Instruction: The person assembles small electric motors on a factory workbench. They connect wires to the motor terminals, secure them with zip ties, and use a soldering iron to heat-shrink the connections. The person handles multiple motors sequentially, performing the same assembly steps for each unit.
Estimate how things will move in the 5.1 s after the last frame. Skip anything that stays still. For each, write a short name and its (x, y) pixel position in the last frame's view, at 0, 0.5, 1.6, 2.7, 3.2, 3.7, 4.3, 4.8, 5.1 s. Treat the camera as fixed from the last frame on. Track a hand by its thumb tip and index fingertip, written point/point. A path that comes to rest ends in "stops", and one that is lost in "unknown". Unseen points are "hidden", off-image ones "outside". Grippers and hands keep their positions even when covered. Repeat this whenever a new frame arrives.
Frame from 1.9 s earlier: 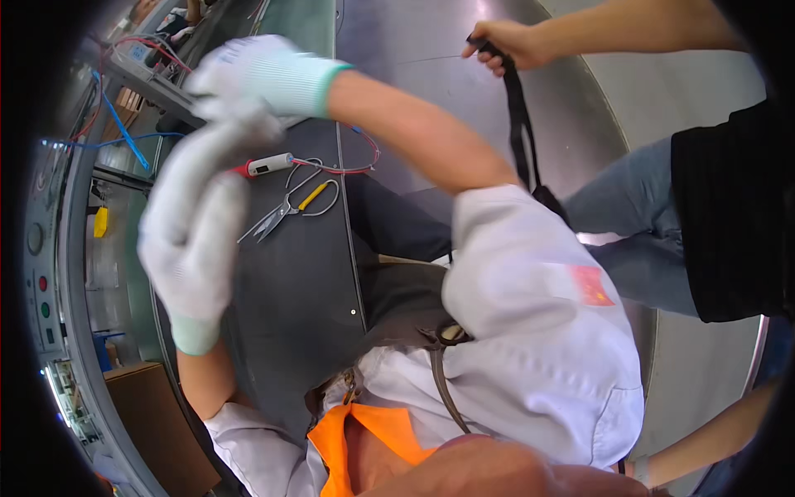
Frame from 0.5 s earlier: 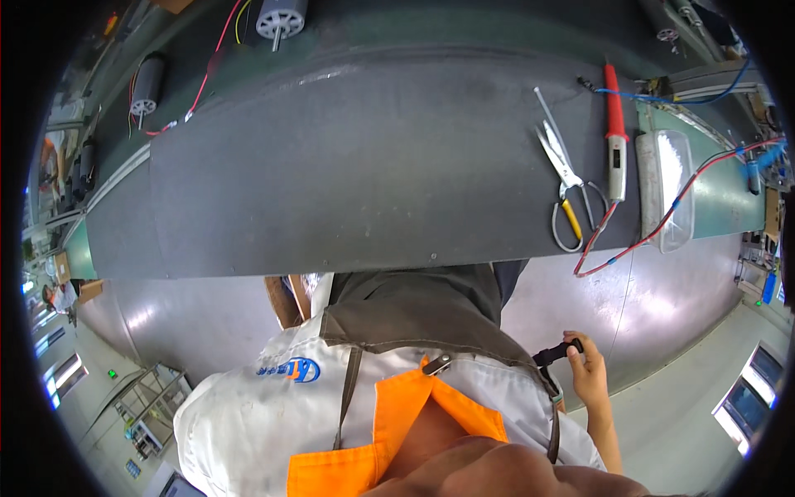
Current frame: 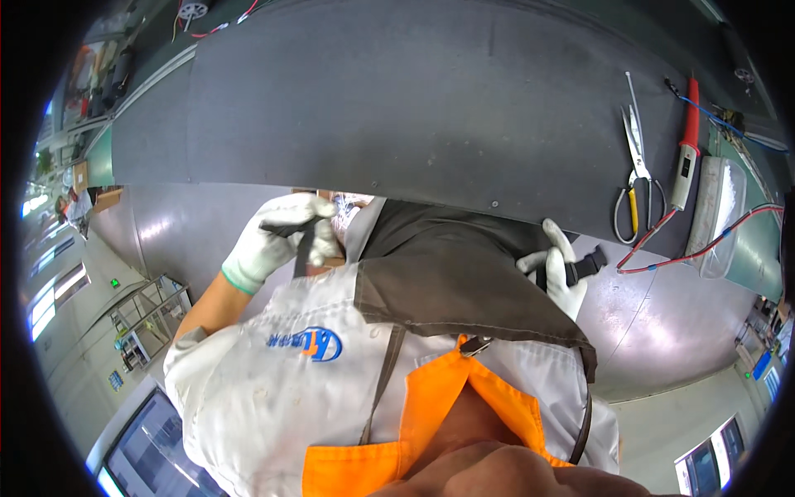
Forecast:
left hand: (304, 208)/(329, 212) (354, 205)/(375, 193) (442, 185)/(452, 196) (451, 206)/(462, 213) (465, 220)/(468, 224) (461, 202)/(472, 198) (473, 195)/(484, 186) (483, 206)/(499, 181) (495, 211)/(505, 180)
right hand: (562, 255)/(555, 234) (570, 266)/(569, 242) (520, 234)/(523, 202) (484, 237)/(491, 212) (490, 218)/(492, 213) (506, 236)/(512, 217) (494, 219)/(508, 202) (491, 225)/(503, 204) (493, 222)/(496, 204)

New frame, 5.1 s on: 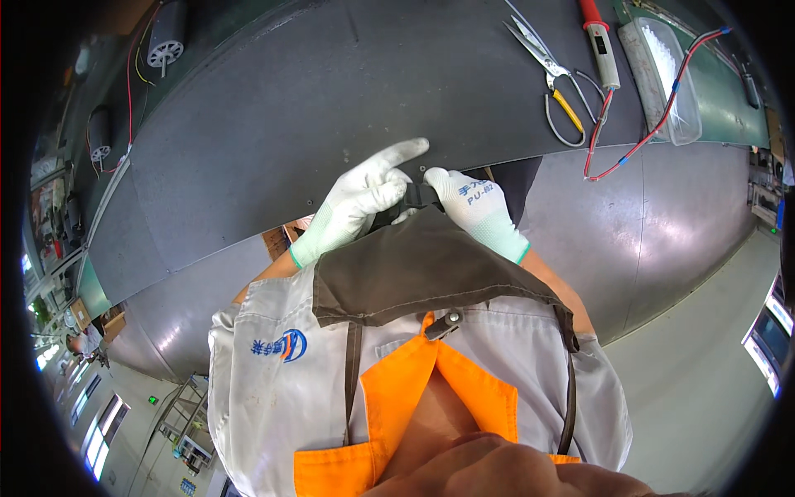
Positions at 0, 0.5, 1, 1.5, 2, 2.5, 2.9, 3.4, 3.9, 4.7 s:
blue test lead with black clip: hidden outside outside outside outside outside outside outside outside (458, 15)
left hand: (410, 188)/(420, 152) (355, 161)/(373, 134) (370, 109)/(380, 69) (386, 46)/(396, 23) (449, 17)/outside (453, 16)/(466, 1) outside outside outside outside
right hand: (437, 198)/(431, 179) (564, 186)/(553, 168) (702, 120)/(691, 109) outside unknown

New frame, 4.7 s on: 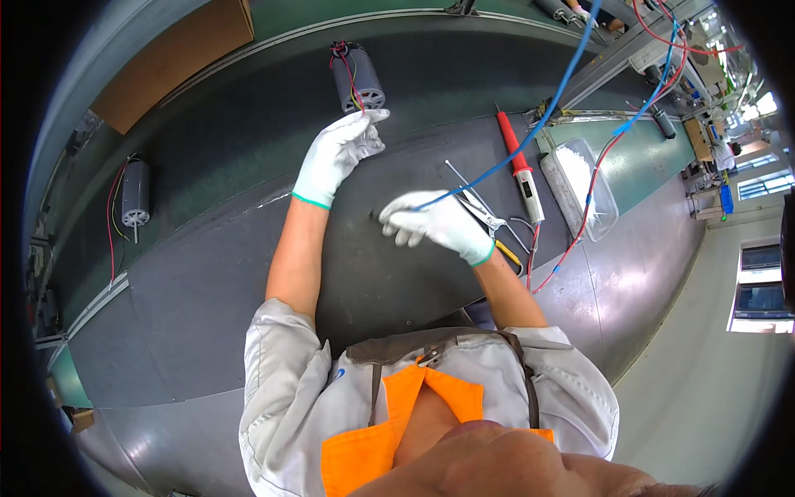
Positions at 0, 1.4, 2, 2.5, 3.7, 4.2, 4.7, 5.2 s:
grey motor with red and yellow wires: (358, 80) (347, 74) (342, 73) (347, 71) (350, 58) (358, 62) (368, 68) (436, 81)
blue test lead with black clip: (416, 207) (435, 141) (433, 137) (437, 132) (364, 101) (366, 117) (349, 133) (515, 128)
red and white test probe: (522, 169) (522, 169) (522, 169) (522, 169) (426, 153) (509, 153) (572, 164) (572, 164)
left hand: (361, 118)/(380, 115) (381, 95)/(396, 103) (375, 87)/(388, 100) (376, 89)/(397, 103) (322, 69)/(347, 67) (334, 92)/(354, 86) (298, 82)/(323, 90) (304, 138)/(290, 114)
right hand: (394, 216)/(386, 219) (419, 132)/(411, 126) (415, 126)/(410, 119) (415, 118)/(409, 110) (437, 161)/(432, 152) (508, 174)/(506, 162) (408, 144)/(387, 137) (400, 194)/(390, 198)

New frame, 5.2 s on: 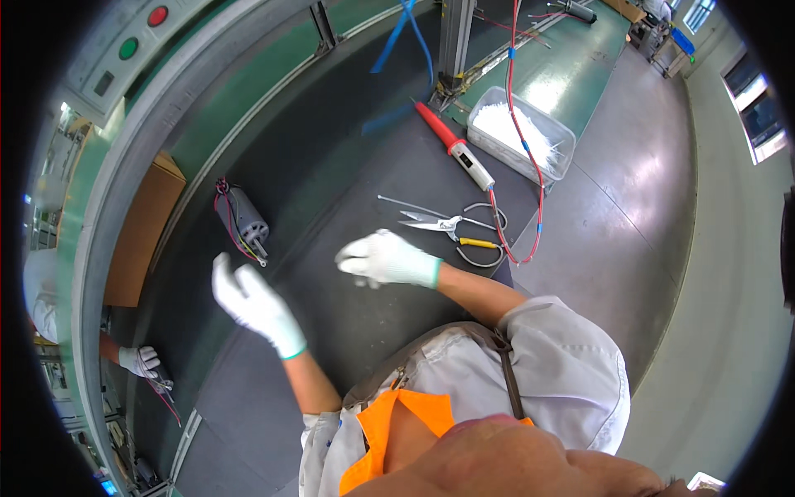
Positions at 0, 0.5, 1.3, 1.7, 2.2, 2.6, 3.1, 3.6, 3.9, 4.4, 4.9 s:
scissors with yellow handle: (448, 225) (448, 225) (448, 225) (455, 246) (471, 225) (588, 259) (612, 302) (420, 231) (399, 258) (439, 199) (411, 214)
white zip tie: (410, 205) (410, 205) (410, 205) (424, 198) (418, 200) (413, 200) (407, 200) (379, 190) (398, 157) stops
left hand: (244, 270)/(222, 259) (375, 244)/(361, 218) (349, 233)/(344, 216) (390, 206)/(393, 185) (386, 192)/(382, 173) (380, 191)/(377, 175) (371, 189)/(372, 175) (357, 189)/(356, 172) (303, 190)/(305, 175) (323, 188)/(322, 174) (319, 184)/(321, 172)
right hand: (346, 265)/(344, 269) (343, 209)/(330, 198) (379, 220)/(370, 203) (487, 273)/(476, 246) (476, 262)/(466, 201) (571, 214)/(531, 175) (562, 317)/(557, 306) (442, 237)/(406, 190) (418, 280)/(411, 245) (457, 231)/(462, 197) (365, 231)/(355, 206)

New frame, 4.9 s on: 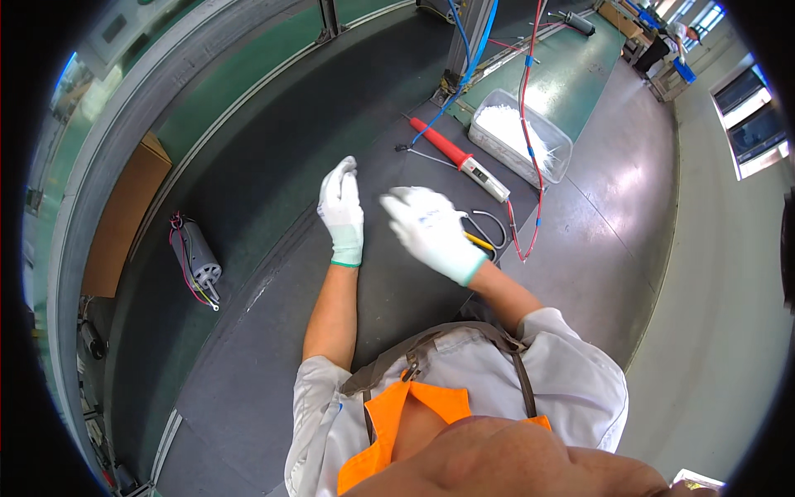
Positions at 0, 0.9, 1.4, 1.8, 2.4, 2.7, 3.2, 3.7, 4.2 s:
left hand: (347, 174)/(349, 162) (328, 165)/(331, 154) (345, 164)/(351, 154) stops
right hand: (397, 224)/(390, 199) (347, 200)/(338, 192) (351, 199)/(345, 187) stops

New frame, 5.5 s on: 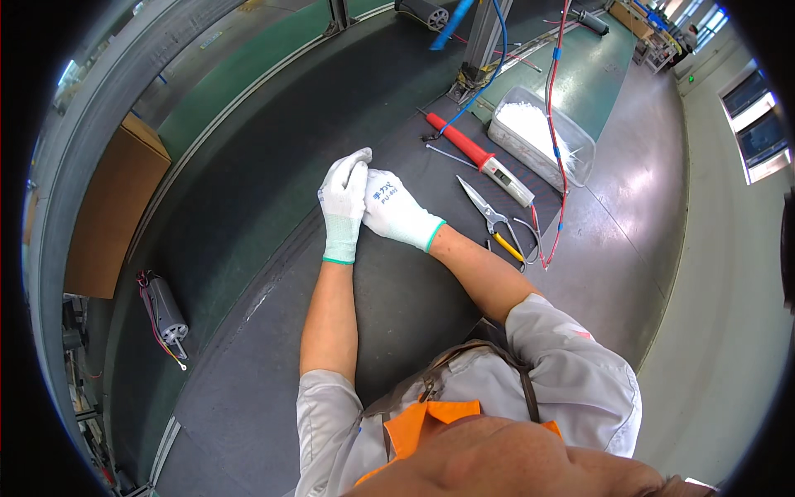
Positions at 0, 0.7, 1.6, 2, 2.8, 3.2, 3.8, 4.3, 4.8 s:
grey motor with red and yellow wires: (424, 12) (424, 12) (424, 12) (424, 12) (424, 12) (424, 12) (379, 26) (349, 44) (312, 119)
left hand: (359, 164)/(365, 153) (358, 162)/(365, 152) (357, 161)/(364, 151) (357, 163)/(364, 153) (357, 166)/(364, 155) (356, 167)/(363, 156) (331, 177)/(325, 161) (335, 175)/(332, 160) (310, 171)/(287, 161)
right hand: (355, 205)/(350, 191) (354, 205)/(349, 189) (355, 203)/(349, 189) (355, 205)/(348, 190) (354, 208)/(348, 193) (354, 210)/(347, 197) (415, 32)/(419, 14) (381, 56)/(382, 35) (346, 144)/(344, 106)

